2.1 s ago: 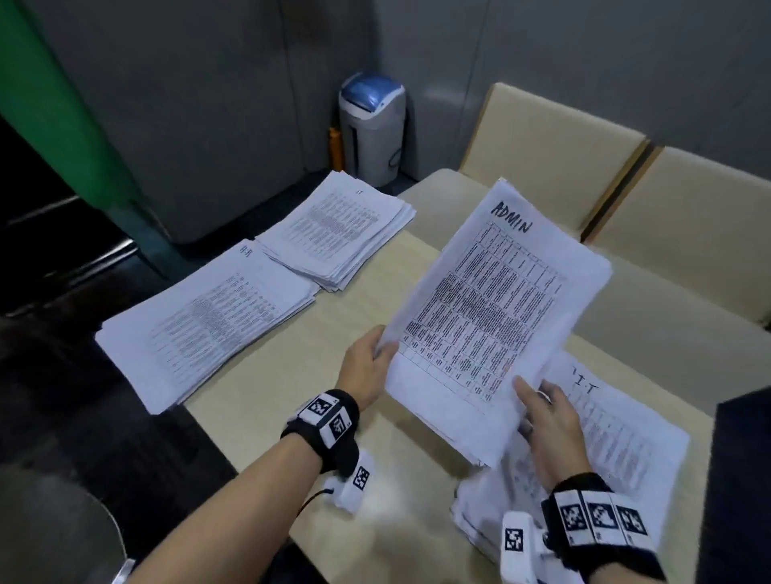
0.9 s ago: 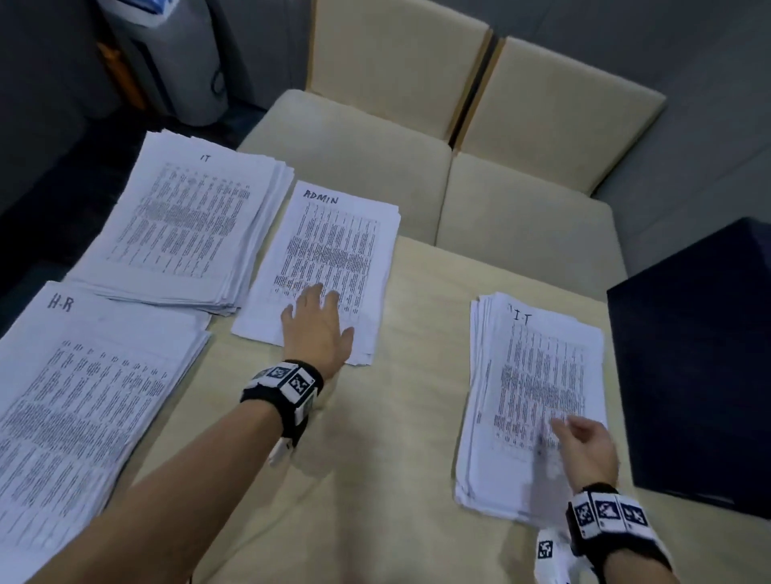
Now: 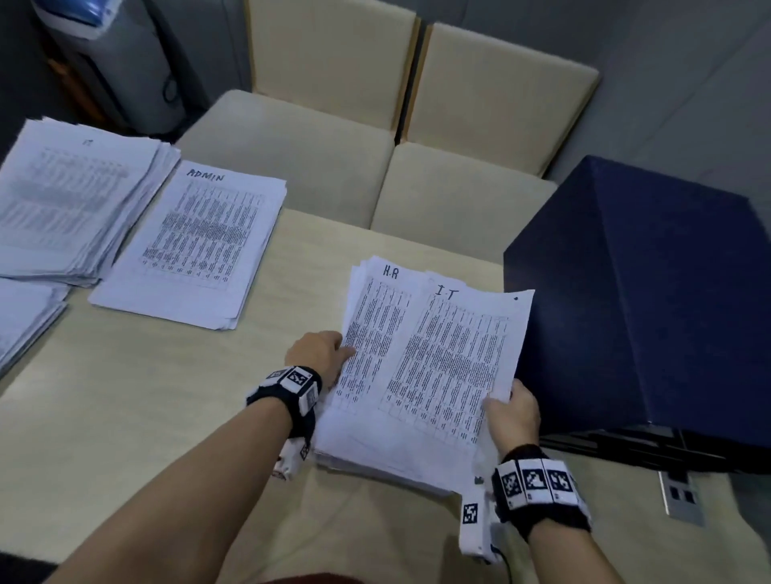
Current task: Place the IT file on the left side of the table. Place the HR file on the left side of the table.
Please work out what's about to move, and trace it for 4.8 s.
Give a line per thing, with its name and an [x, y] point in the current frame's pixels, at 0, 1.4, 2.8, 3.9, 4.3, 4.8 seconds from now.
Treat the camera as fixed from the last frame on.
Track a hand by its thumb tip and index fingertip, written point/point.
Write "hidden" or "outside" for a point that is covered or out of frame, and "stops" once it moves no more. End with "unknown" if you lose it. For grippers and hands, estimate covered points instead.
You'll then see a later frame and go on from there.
single sheet marked IT: [446, 376] outside [46, 205] stops
single sheet marked HR: [367, 343] [367, 343] [367, 343] [398, 368] [206, 310] outside
left hand: [355, 345]/[335, 360] outside [289, 333]/[289, 333] [357, 342]/[354, 324] [186, 297]/[192, 313] outside
right hand: [487, 398]/[484, 383] [238, 383]/[237, 383] [435, 353]/[437, 355] [471, 364]/[473, 351] [354, 342]/[347, 335] [249, 391]/[249, 391]

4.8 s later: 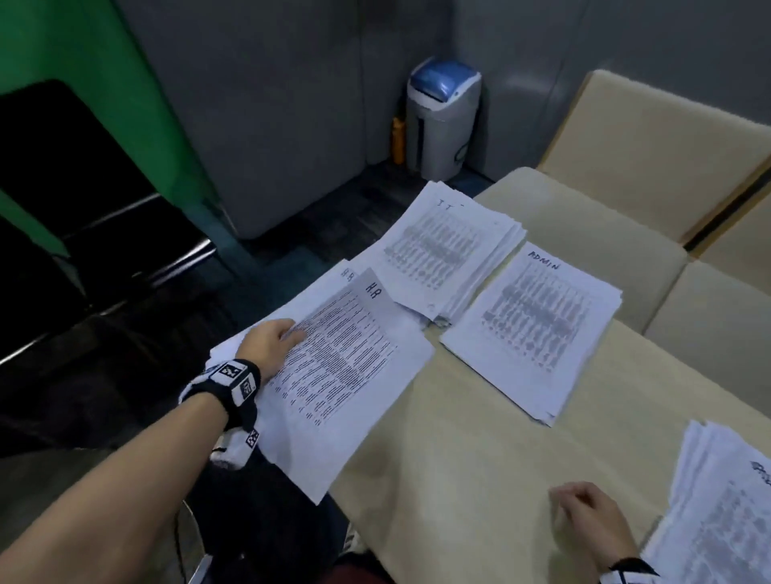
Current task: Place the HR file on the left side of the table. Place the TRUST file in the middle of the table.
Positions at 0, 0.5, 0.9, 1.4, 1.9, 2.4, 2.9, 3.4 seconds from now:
single sheet marked HR: [337, 367] [300, 339] [631, 427] stops
paper bundle marked TRUST / TASKLIST: [729, 530] [729, 530] [729, 530] [729, 530] outside outside stops
left hand: [306, 332]/[290, 347] [288, 315]/[275, 301] [537, 387]/[528, 380] [695, 504]/[673, 489] [662, 477]/[635, 496] [666, 500]/[704, 508] [668, 486]/[635, 479] [655, 481]/[669, 478]
right hand: [551, 499]/[554, 501] [559, 485]/[555, 486] [743, 551]/[743, 554] outside outside outside outside outside

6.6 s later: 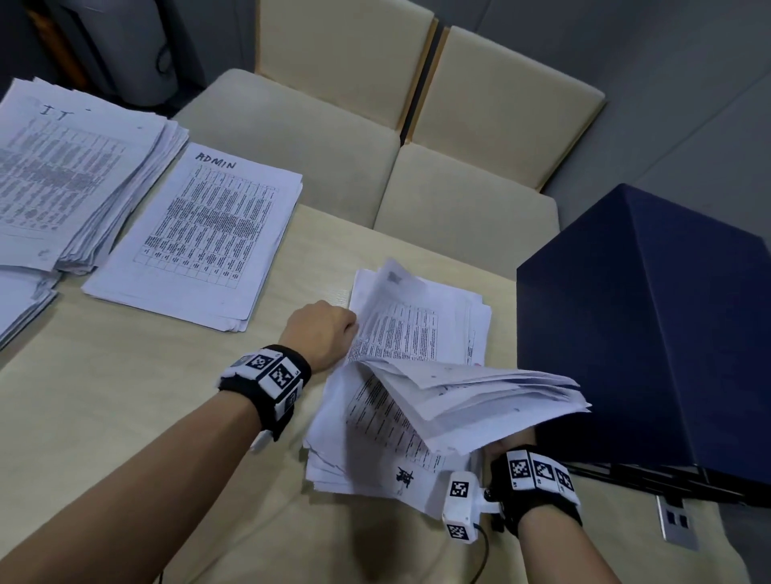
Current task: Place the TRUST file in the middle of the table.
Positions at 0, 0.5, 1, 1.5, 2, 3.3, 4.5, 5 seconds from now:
paper bundle marked TRUST / TASKLIST: [416, 407] [414, 408] [417, 409] [423, 393] [425, 390] [414, 403] [417, 406] [418, 397]
left hand: [352, 320]/[336, 334] [348, 341]/[332, 340] [347, 322]/[335, 333] [369, 326]/[353, 325] [344, 327]/[328, 310] [331, 310]/[327, 315] [355, 330]/[339, 345] [355, 329]/[349, 320]

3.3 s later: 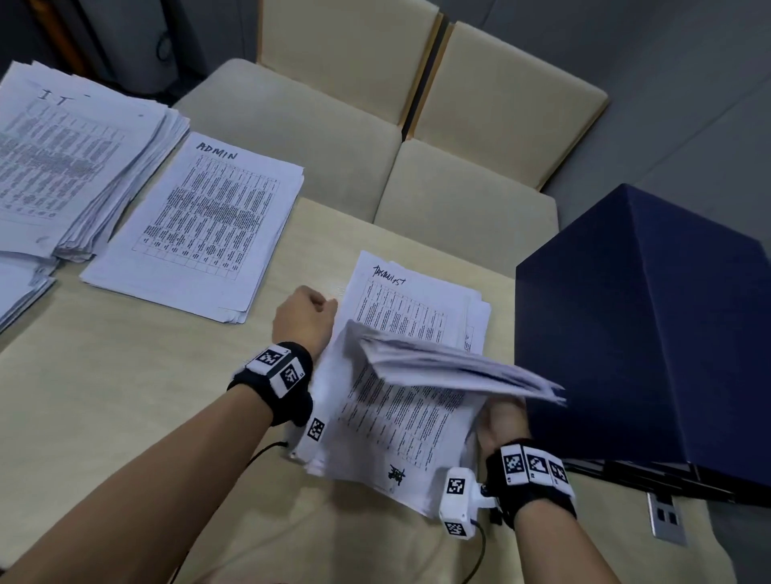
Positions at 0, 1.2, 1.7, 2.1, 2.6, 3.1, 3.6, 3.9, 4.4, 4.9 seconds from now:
left hand: [331, 304]/[327, 308] [355, 324]/[338, 338] [355, 323]/[349, 314] [372, 312]/[368, 318] [369, 289]/[341, 312] [383, 315]/[362, 330] [352, 288]/[352, 307] [351, 304]/[364, 305] [346, 316]/[329, 326] [382, 306]/[358, 339]
right hand: [480, 392]/[479, 381] [480, 376]/[473, 375] [473, 389]/[481, 386] [470, 388]/[476, 387] [475, 384]/[488, 386] [480, 391]/[486, 388] [478, 396]/[484, 383] [483, 375]/[480, 358] [471, 388]/[473, 375] [481, 362]/[469, 359]

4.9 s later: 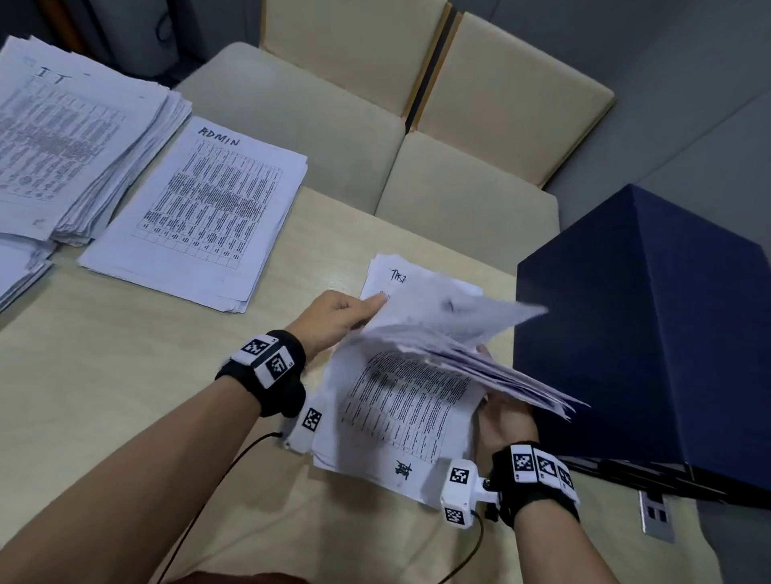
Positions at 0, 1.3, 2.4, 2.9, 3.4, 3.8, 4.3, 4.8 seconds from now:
paper bundle marked TRUST / TASKLIST: [413, 385] [417, 404] [416, 381] [416, 384] [416, 397] [420, 401] [422, 397] [430, 390]
left hand: [385, 300]/[360, 332] [370, 324]/[379, 334] [370, 302]/[362, 321] [347, 321]/[346, 322] [378, 327]/[359, 330] [353, 315]/[339, 322] [367, 335]/[379, 347] [352, 328]/[373, 319]
right hand: [481, 359]/[469, 355] [496, 386]/[492, 377] [496, 362]/[477, 352] [479, 384]/[479, 371] [482, 387]/[491, 373] unknown

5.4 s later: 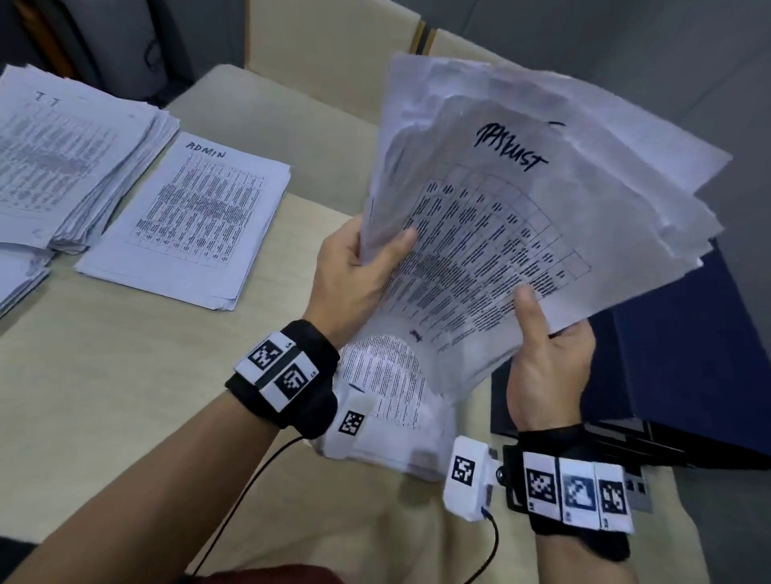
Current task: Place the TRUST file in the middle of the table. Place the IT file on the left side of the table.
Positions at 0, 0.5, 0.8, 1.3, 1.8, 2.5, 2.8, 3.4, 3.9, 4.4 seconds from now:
paper bundle marked TRUST / TASKLIST: [488, 241] [442, 290] [365, 260] [79, 421] [27, 412] [46, 404] stops
few sheets marked IT: [388, 391] [388, 391] [388, 391] [388, 391] [388, 391] [388, 391] [405, 358] [403, 374] [405, 379] [398, 403]
left hand: [415, 236]/[407, 232] [392, 276]/[376, 264] [258, 299]/[258, 318] outside [110, 443]/[84, 411] [341, 348]/[328, 342] [344, 342]/[332, 351] [338, 330]/[320, 346] [333, 345]/[341, 346] [351, 329]/[337, 337]
right hand: [521, 294]/[536, 276] [476, 296]/[481, 302] [406, 273]/[413, 260] [244, 415]/[253, 420] [283, 413]/[288, 409] [431, 359]/[455, 359] [437, 358]/[457, 360] [445, 375]/[445, 362] [448, 365]/[451, 360] [456, 379]/[462, 355]

